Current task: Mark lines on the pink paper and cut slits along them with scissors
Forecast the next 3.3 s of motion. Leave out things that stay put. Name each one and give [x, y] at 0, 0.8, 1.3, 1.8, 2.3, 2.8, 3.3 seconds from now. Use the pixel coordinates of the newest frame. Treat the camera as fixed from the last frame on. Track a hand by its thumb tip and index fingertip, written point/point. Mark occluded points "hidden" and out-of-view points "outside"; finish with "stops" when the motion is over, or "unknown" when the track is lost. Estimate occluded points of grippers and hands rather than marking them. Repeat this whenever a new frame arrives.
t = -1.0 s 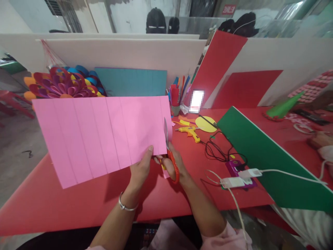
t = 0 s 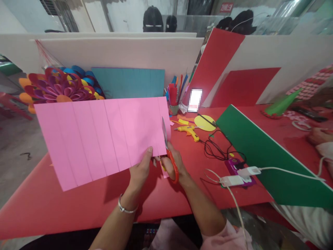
large pink lined paper sheet: [106, 138] [107, 138] [106, 139] [129, 135] [111, 138] [106, 141] [111, 141]
scissors with red and yellow handles: [168, 151] [168, 151] [167, 151] [168, 149] [169, 148] [173, 149] [175, 149]
left hand: [152, 147]/[156, 158] [153, 148]/[156, 158] [153, 147]/[156, 158] [146, 145]/[151, 149] [146, 147]/[150, 165] [150, 150]/[156, 166] [154, 152]/[157, 168]
right hand: [161, 159]/[160, 156] [161, 158]/[159, 157] [161, 157]/[159, 157] [162, 155]/[160, 153] [162, 152]/[160, 147] [160, 153]/[164, 148] [161, 151]/[163, 143]

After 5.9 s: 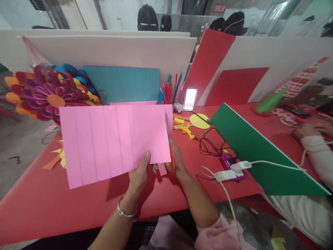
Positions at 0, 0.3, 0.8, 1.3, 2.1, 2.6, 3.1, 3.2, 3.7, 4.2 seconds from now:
large pink lined paper sheet: [116, 142] [109, 143] [117, 143] [115, 144] [119, 145] [114, 153] [112, 158] [112, 158] [111, 162] [112, 161]
left hand: [150, 151]/[155, 167] [151, 153]/[155, 169] [152, 153]/[155, 169] [152, 153]/[156, 170] [153, 155]/[156, 170] [150, 159]/[154, 175] [145, 164]/[141, 161] [145, 164]/[141, 161] [147, 165]/[143, 162] [147, 166]/[142, 162]
right hand: [159, 147]/[161, 144] [159, 145]/[161, 144] [158, 147]/[162, 144] [159, 147]/[161, 144] [163, 143]/[163, 141] [157, 148]/[159, 148] stops

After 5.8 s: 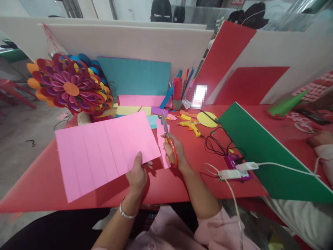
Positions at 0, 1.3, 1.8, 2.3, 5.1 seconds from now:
large pink lined paper sheet: [106, 150] [86, 86] [83, 82] [78, 82] [85, 83]
scissors with red and yellow handles: [168, 139] [155, 122] [149, 124] [147, 120] [152, 122]
left hand: [142, 152]/[147, 160] [131, 97]/[134, 99] [127, 95]/[129, 97] [126, 94]/[130, 98] [128, 97]/[133, 100]
right hand: [166, 144]/[162, 138] [146, 127]/[146, 119] [140, 125]/[138, 123] [139, 124]/[136, 117] [146, 130]/[141, 113]

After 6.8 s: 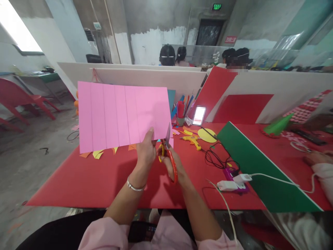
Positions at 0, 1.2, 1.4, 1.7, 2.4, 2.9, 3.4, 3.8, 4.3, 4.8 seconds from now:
large pink lined paper sheet: [124, 116] [124, 118] [125, 119] [125, 120] [124, 122] [124, 123] [123, 125] [122, 126] [122, 128] [124, 129]
left hand: [152, 127]/[149, 123] [152, 130]/[148, 125] [152, 130]/[149, 128] [151, 131]/[147, 126] [150, 132]/[147, 128] [150, 132]/[147, 129] [149, 133]/[146, 129] [149, 133]/[144, 129] [148, 135]/[146, 135] [150, 137]/[151, 139]

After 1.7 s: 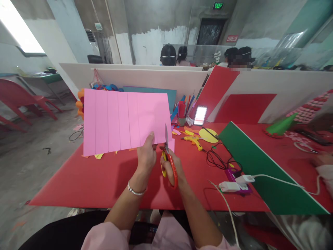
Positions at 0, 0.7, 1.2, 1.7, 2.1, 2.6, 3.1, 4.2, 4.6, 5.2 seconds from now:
large pink lined paper sheet: [127, 121] [125, 122] [125, 124] [124, 126] [124, 127] [123, 128] [125, 130] [122, 131] stops
left hand: [152, 131]/[148, 126] [151, 132]/[148, 129] [151, 133]/[148, 129] [150, 133]/[147, 129] [150, 134]/[146, 130] [150, 136]/[148, 135] [152, 138]/[153, 139] [151, 142]/[150, 142] stops
right hand: [161, 160]/[158, 149] [161, 158]/[158, 150] [161, 157]/[158, 151] [160, 157]/[157, 152] [160, 158]/[157, 153] [160, 162]/[156, 150] [159, 163]/[156, 151] [160, 164]/[157, 157] [160, 164]/[156, 157] [160, 165]/[158, 160]

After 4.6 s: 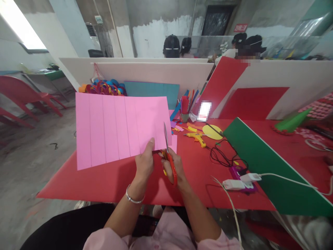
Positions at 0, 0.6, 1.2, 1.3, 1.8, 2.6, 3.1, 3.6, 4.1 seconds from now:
large pink lined paper sheet: [123, 128] [123, 130] [123, 131] [124, 132] [125, 132] [126, 132] [122, 134] stops
right hand: [162, 161]/[158, 154] [162, 162]/[160, 157] [163, 162]/[159, 158] [162, 162]/[158, 157] [162, 160]/[168, 139] [165, 160]/[163, 155] [165, 161]/[164, 157] stops

